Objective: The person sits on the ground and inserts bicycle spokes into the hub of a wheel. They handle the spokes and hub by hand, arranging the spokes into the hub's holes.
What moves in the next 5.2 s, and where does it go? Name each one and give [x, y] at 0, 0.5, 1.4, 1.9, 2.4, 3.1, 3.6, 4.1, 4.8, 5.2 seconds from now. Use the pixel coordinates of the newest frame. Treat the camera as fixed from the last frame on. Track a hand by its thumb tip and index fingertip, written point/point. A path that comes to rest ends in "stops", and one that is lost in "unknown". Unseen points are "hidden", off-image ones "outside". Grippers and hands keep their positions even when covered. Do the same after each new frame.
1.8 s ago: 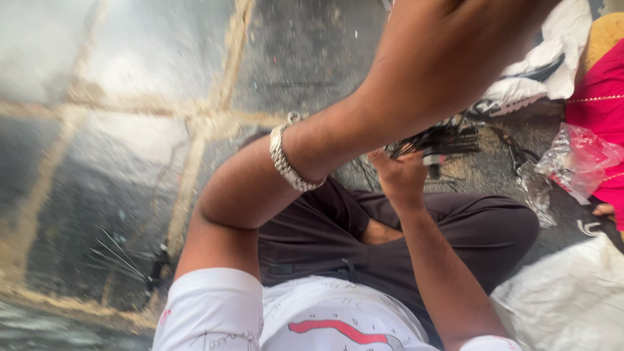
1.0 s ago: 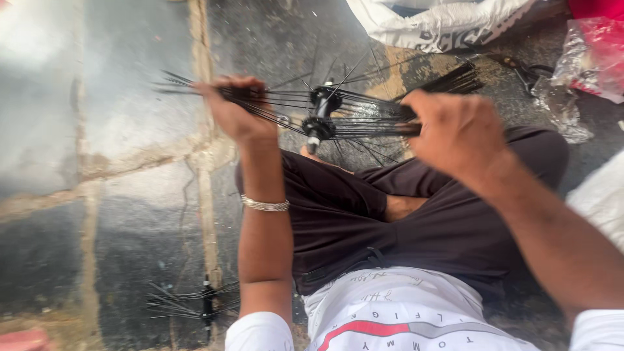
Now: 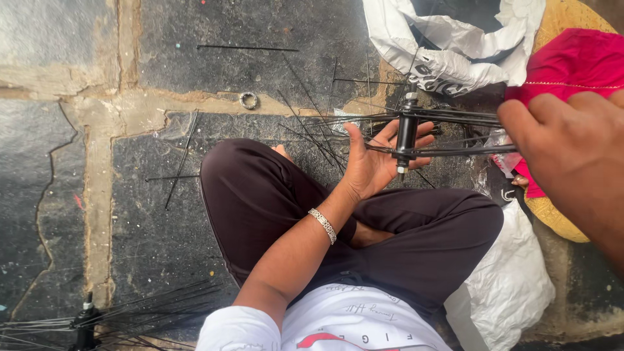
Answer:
black hub threaded with spokes: [407, 135] [418, 137] [405, 174] [415, 178] [377, 165] [61, 297] [87, 248] [54, 262] stops
clear plastic bag with red print: [503, 151] [503, 151] [503, 151] [503, 151] [503, 151] [503, 151] [503, 151] [503, 151] [503, 151] [474, 131]
left hand: [345, 125]/[413, 118] [352, 128]/[418, 106] [380, 157]/[391, 135] [381, 175]/[403, 143] [328, 124]/[351, 138] outside outside outside [312, 112]/[310, 86] [306, 118]/[298, 98]
right hand: [515, 132]/[519, 121] [524, 174]/[538, 167] [477, 219]/[486, 193] [498, 219]/[506, 195] [435, 220]/[456, 213] [178, 300]/[167, 277] [214, 278]/[199, 260] [303, 215]/[296, 204] [372, 120]/[371, 97] [445, 130]/[446, 128]

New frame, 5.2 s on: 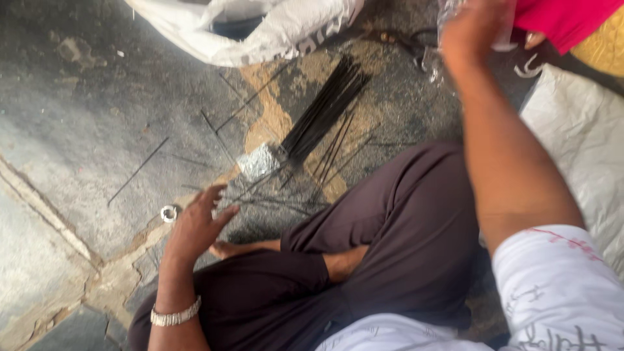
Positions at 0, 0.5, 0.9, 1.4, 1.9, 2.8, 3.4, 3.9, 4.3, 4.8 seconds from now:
bare black bicycle hub: hidden hidden [473, 17] [560, 1] [293, 190] [292, 193] [342, 118] [358, 203] [335, 179] [344, 184]
clear plastic bag with red print: [475, 24] [477, 10] [466, 23] [456, 45] stops
crumpled clear plastic hub wrapper: hidden hidden hidden [554, 0] [295, 193] [292, 196] [275, 182] [258, 168] [280, 152] [339, 186]
left hand: [238, 208]/[223, 186] [242, 212]/[227, 191] [239, 210]/[224, 190] [238, 209]/[221, 188] [288, 206]/[281, 183] [293, 198]/[286, 175] [312, 110]/[330, 84] [359, 190]/[361, 180] [364, 204]/[353, 178] [344, 197]/[344, 178]
right hand: [455, 16]/[455, 11] [450, 30]/[471, 27] [462, 30]/[481, 23] [526, 10]/outside [296, 205]/[293, 198] [287, 207]/[296, 205] [299, 82]/[305, 90] [247, 123]/[254, 132] [284, 125]/[283, 120] [317, 168]/[339, 180]

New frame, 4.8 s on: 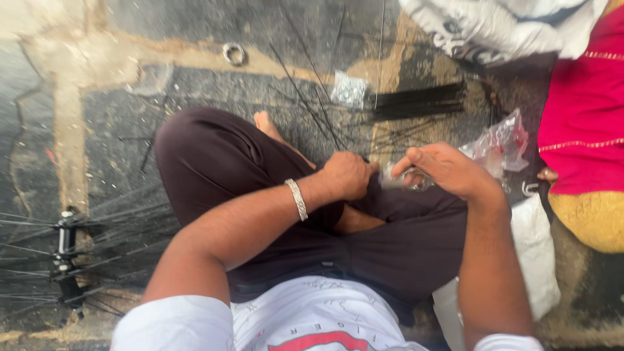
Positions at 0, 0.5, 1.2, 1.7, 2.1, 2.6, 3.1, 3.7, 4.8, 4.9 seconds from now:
bare black bicycle hub: [369, 174] [388, 161] [359, 101] [356, 104] [357, 117] [376, 131] [365, 139] [365, 150] [458, 93] [501, 74]
small bunch of black spokes: hidden hidden hidden [425, 110] [418, 158] [405, 174] [406, 216] [429, 225] [465, 154] [466, 153]
crumpled clear plastic hub wrapper: [404, 175] hidden hidden hidden hidden hidden hidden hidden outside outside
left hand: [362, 182]/[370, 169] [374, 171]/[381, 146] [356, 101]/[363, 107] [354, 103]/[360, 101] [377, 126]/[367, 119] [388, 145]/[386, 142] [375, 150]/[363, 149] [383, 154]/[379, 161] [455, 116]/[471, 92] [496, 101]/[507, 79]

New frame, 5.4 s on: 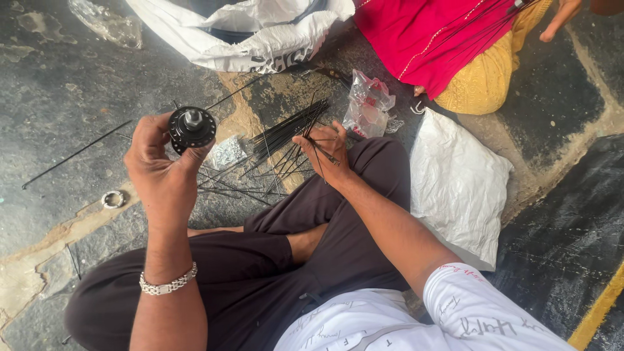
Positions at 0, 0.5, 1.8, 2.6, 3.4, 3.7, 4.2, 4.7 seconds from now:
bare black bicycle hub: [191, 131] [198, 134] [218, 153] [207, 144] [213, 144] [212, 143] [226, 148] [234, 148]
small bunch of black spokes: [314, 143] [313, 147] [342, 114] [364, 121] [345, 144] [357, 153] [335, 152] [325, 149]
left hand: [213, 137]/[192, 130] [221, 142]/[199, 128] [239, 163]/[213, 141] [216, 153]/[209, 127] [228, 159]/[212, 124] [228, 159]/[213, 127] [238, 166]/[222, 132] [247, 164]/[227, 129]
right hand: [297, 140]/[305, 147] [295, 140]/[299, 145] [328, 122]/[332, 134] [361, 102]/[355, 101] [344, 161]/[340, 163] [348, 169]/[348, 164] [319, 153]/[341, 139] [312, 150]/[331, 134]

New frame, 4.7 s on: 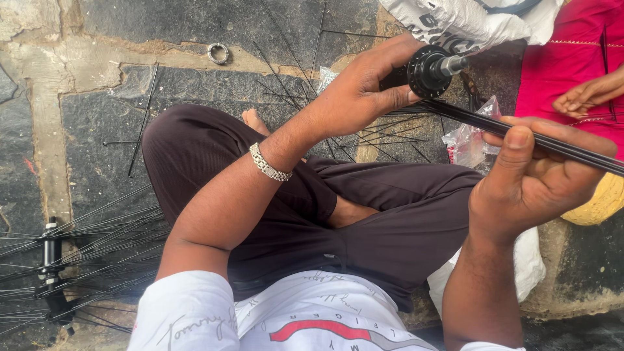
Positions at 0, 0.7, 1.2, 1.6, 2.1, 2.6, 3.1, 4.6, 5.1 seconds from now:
bare black bicycle hub: [421, 73] [423, 79] [430, 69] [409, 46] [421, 55] [421, 63] [419, 77] [425, 73] [402, 39]
small bunch of black spokes: [527, 138] [529, 130] [518, 96] [540, 117] [539, 119] [533, 114] [540, 91] [512, 69] [405, 132]
left hand: [418, 97]/[434, 51] [420, 102]/[438, 58] [423, 91]/[436, 47] [420, 78]/[414, 41] [421, 90]/[426, 63] [421, 95]/[423, 69] [417, 110]/[425, 78] [419, 105]/[432, 77] [408, 76]/[414, 22]
right hand: [520, 130]/[543, 130] [508, 115]/[525, 121] [474, 110]/[483, 107] [520, 109]/[529, 105] [544, 121]/[561, 116] [533, 110]/[558, 108] [537, 86]/[559, 82] [468, 74]/[480, 76] [397, 151]/[402, 141]

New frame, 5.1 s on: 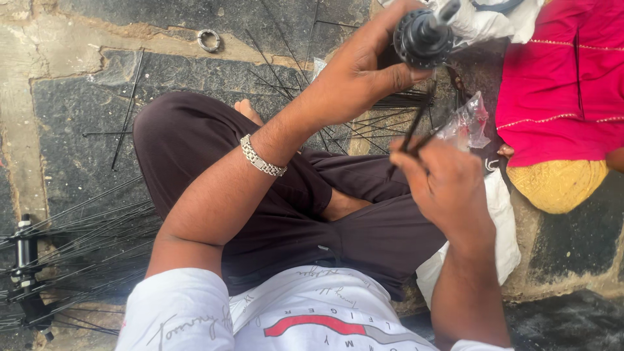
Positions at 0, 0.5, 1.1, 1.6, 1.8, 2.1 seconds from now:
bare black bicycle hub: [419, 41] [432, 45] [441, 63] [438, 71] stops
small bunch of black spokes: [412, 135] [554, 144] [543, 135] [547, 114] [541, 115] [534, 112]
left hand: [424, 79]/[431, 24] [422, 82]/[437, 33] [434, 96]/[444, 53] [436, 103]/[432, 71] stops
right hand: [403, 153]/[409, 143] [578, 148]/[597, 137] [545, 133]/[571, 121] [538, 102]/[555, 100] [526, 106]/[545, 103] [522, 102]/[537, 101]

